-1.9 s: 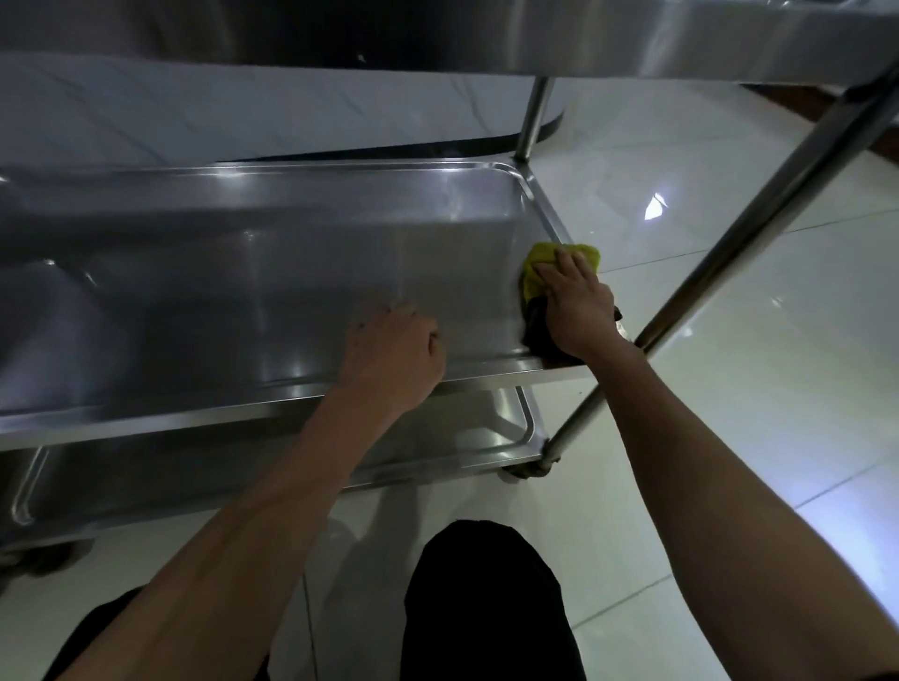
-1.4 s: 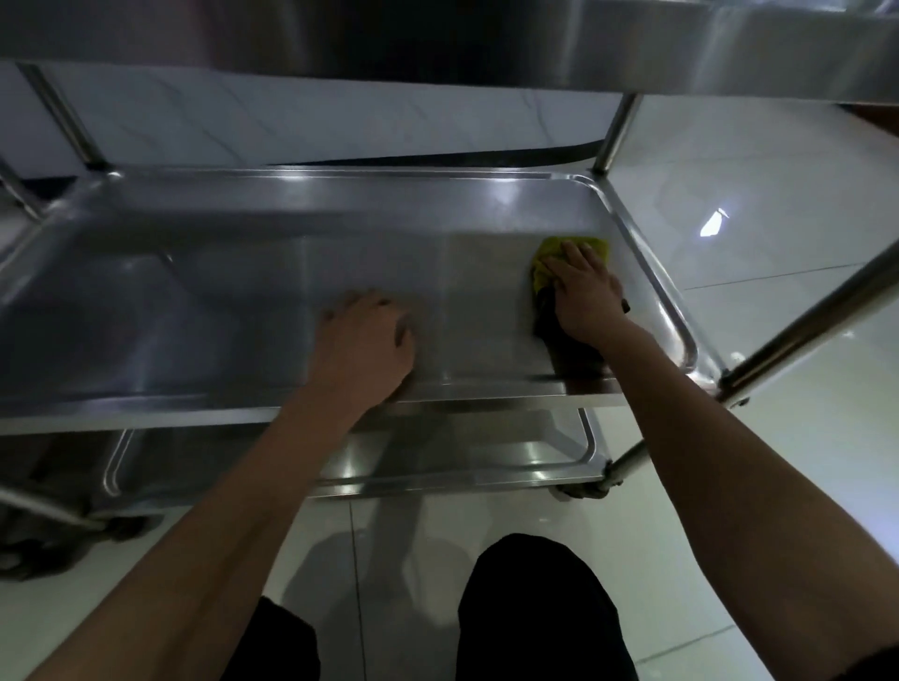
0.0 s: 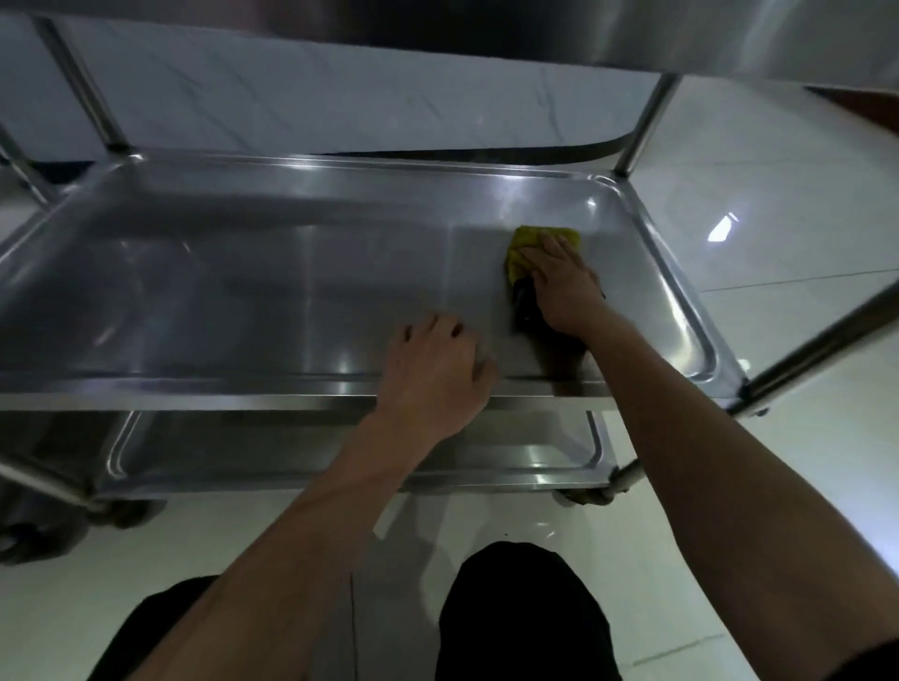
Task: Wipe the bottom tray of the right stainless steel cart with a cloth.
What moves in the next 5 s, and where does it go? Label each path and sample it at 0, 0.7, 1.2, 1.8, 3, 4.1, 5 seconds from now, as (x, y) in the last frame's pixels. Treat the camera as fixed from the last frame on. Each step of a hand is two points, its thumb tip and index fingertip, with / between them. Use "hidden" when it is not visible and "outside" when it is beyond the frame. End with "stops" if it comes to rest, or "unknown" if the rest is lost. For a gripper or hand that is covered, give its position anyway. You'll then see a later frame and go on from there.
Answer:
yellow and dark gray cleaning cloth: (541, 271) (673, 340) (634, 372) (532, 396) hidden outside outside
left hand: (489, 355)/(469, 355) (580, 391)/(533, 357) (579, 404)/(532, 366) (457, 391)/(442, 345) unknown
right hand: (538, 273)/(524, 246) (672, 352)/(654, 321) (604, 397)/(611, 358) (536, 462)/(511, 403) unknown

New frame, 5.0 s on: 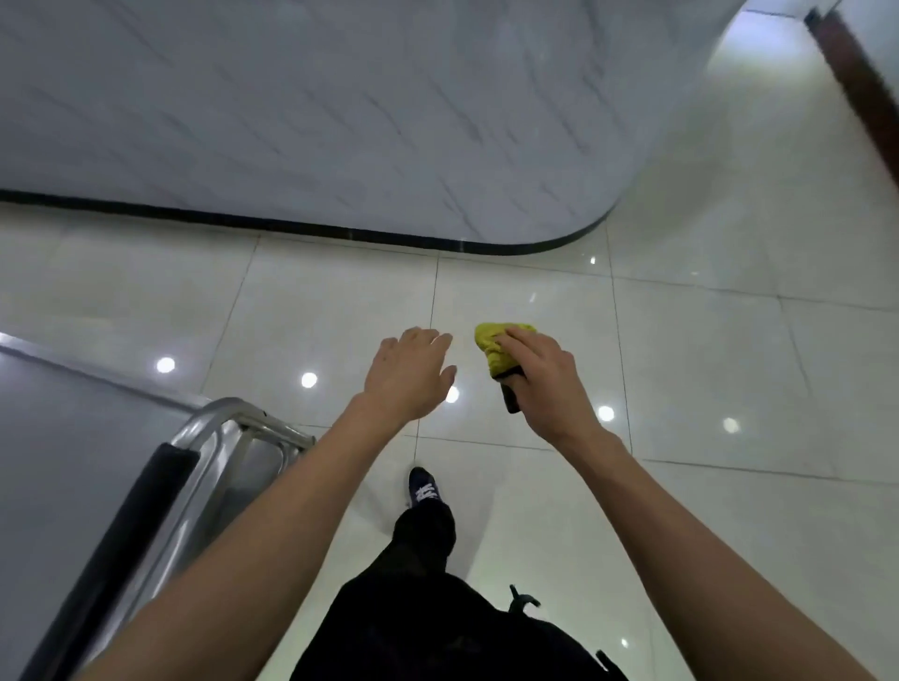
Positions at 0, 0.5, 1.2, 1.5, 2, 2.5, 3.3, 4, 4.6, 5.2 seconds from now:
yellow and dark gray cleaning cloth: (503, 354) (484, 198) (280, 149) (187, 176) (122, 244) (181, 314) (214, 432) (240, 439) (273, 456) (167, 421)
left hand: (451, 365)/(445, 335) (432, 216)/(422, 201) (255, 197)/(237, 204) (176, 221)/(150, 234) (150, 290)/(134, 316) (228, 328)/(224, 354) (271, 416)/(273, 429) (287, 414)/(289, 426) (295, 414)/(288, 428) (212, 403)/(205, 415)
right hand: (512, 379)/(499, 341) (495, 213)/(480, 186) (298, 155)/(265, 147) (210, 174)/(173, 176) (135, 230)/(115, 253) (185, 303)/(173, 328) (223, 420)/(210, 442) (243, 435)/(237, 455) (273, 451)/(278, 472) (166, 417)/(159, 438)

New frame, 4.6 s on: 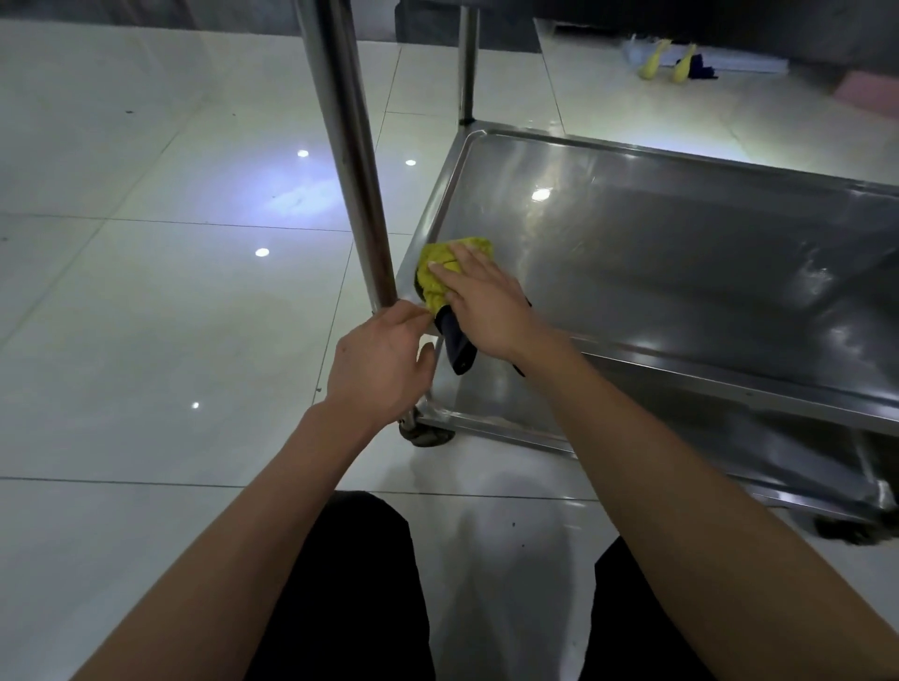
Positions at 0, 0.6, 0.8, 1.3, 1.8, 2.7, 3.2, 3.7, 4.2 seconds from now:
yellow and dark gray cleaning cloth: (449, 288) (660, 331) (760, 349) (765, 345) (610, 299) (523, 270) (776, 326) (745, 314) (596, 265)
left hand: (423, 343)/(431, 320) (595, 349)/(599, 337) (648, 355)/(640, 353) (643, 364)/(633, 367) (485, 315)/(476, 318) (484, 323)/(475, 318) (676, 336)/(659, 334) (651, 335)/(643, 338) (472, 294)/(472, 297)
right hand: (451, 290)/(432, 261) (666, 333)/(651, 297) (765, 352)/(752, 317) (762, 343)/(756, 307) (601, 306)/(594, 267) (519, 271)/(503, 243) (774, 323)/(766, 291) (738, 307)/(733, 275) (582, 266)/(579, 230)

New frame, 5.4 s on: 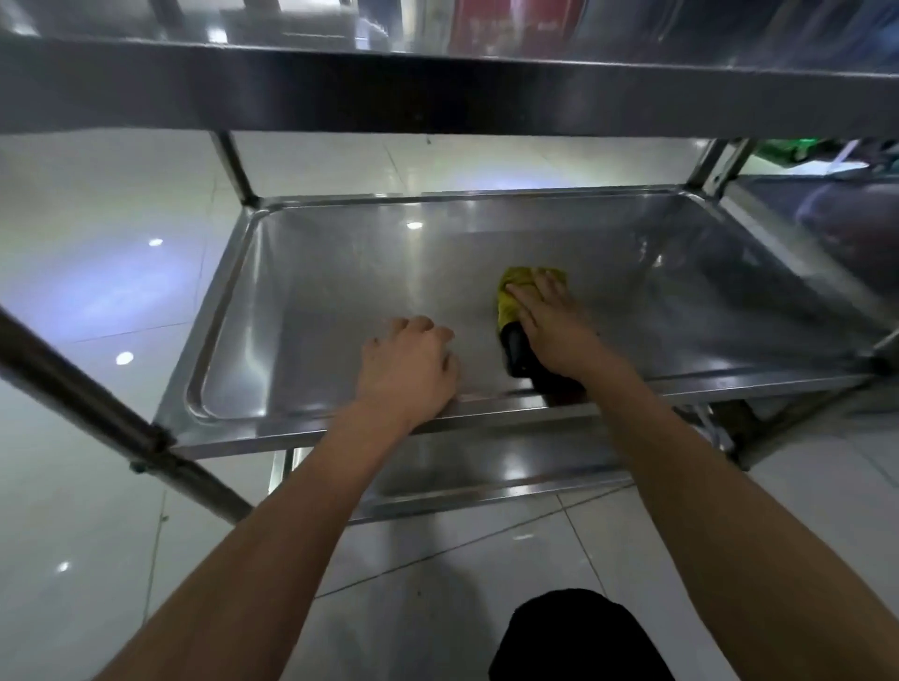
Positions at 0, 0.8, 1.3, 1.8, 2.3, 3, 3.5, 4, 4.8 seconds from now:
yellow and dark gray cleaning cloth: (527, 309) (444, 289) (245, 294) (392, 304) (521, 348) (514, 355) (601, 340) (708, 325) (759, 317)
left hand: (449, 357)/(447, 346) (276, 366)/(269, 361) (244, 389)/(240, 394) (318, 376)/(310, 369) (456, 396)/(444, 389) (447, 387)/(437, 387) (560, 358)/(553, 353) (627, 353)/(619, 360) (624, 353)/(615, 344)
right hand: (524, 311)/(512, 285) (431, 290)/(434, 254) (229, 299)/(222, 266) (387, 303)/(385, 267) (524, 356)/(521, 316) (512, 367)/(502, 320) (600, 359)/(588, 303) (710, 336)/(697, 289) (753, 316)/(744, 283)

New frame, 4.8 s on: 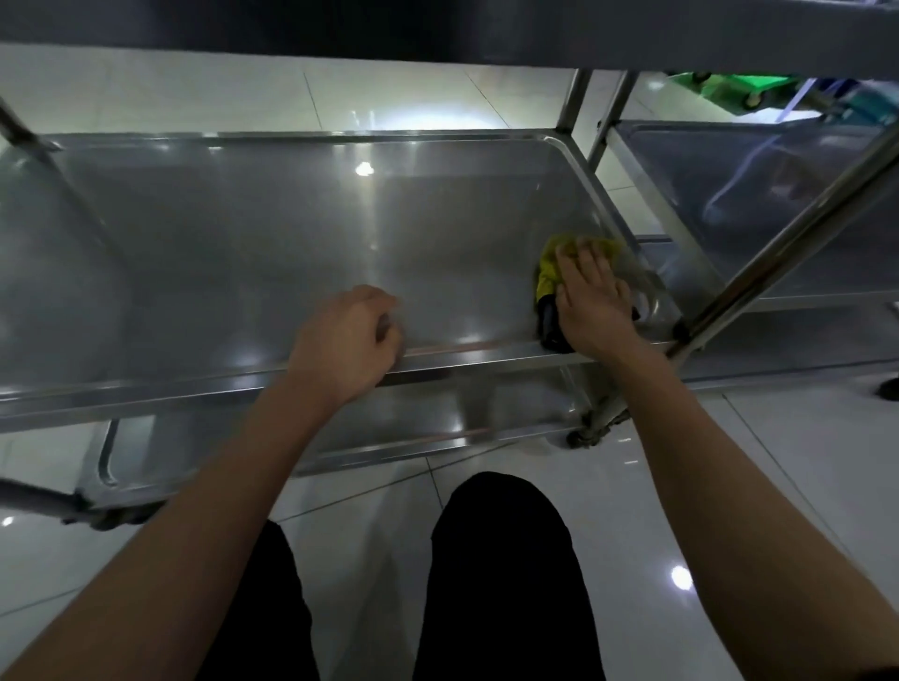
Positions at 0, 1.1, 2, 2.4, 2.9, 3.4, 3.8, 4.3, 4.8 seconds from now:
yellow and dark gray cleaning cloth: (573, 282) (407, 254) (561, 240) (452, 233) (304, 239) (481, 227) (580, 215) (605, 265) (556, 308)
left hand: (390, 324)/(394, 312) (358, 309)/(358, 315) (453, 296)/(446, 298) (302, 311)/(306, 314) (286, 318)/(295, 312) (441, 298)/(435, 288) (489, 297)/(469, 300) (487, 293)/(471, 299) (468, 289)/(467, 292)
right hand: (563, 282)/(564, 244) (403, 257)/(394, 218) (550, 239)/(552, 207) (442, 234)/(439, 202) (301, 238)/(283, 208) (477, 225)/(470, 196) (576, 207)/(577, 181) (601, 267)/(597, 232) (545, 315)/(545, 281)

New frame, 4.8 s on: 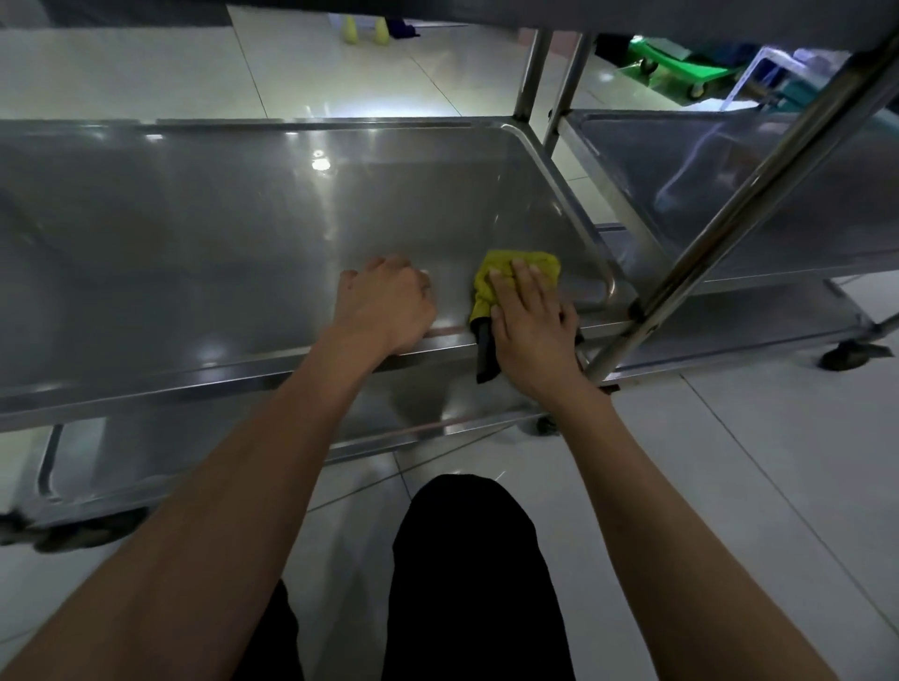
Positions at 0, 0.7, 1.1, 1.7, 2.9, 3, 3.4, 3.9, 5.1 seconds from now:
yellow and dark gray cleaning cloth: (511, 299) (350, 321) (330, 321) (275, 370) (142, 476) (141, 474) (131, 474) (68, 470) (351, 416)
left hand: (421, 283)/(421, 287) (277, 395)/(272, 337) (269, 386)/(251, 323) (222, 408)/(202, 357) (66, 552)/(70, 522) (71, 548)/(73, 519) (59, 538)/(79, 513) (32, 559)/(49, 528) (255, 467)/(260, 465)
right hand: (501, 307)/(499, 271) (327, 342)/(328, 302) (309, 352)/(304, 320) (269, 415)/(260, 374) (135, 474)/(136, 453) (145, 477)/(147, 449) (131, 487)/(127, 454) (70, 488)/(37, 472) (350, 424)/(344, 407)

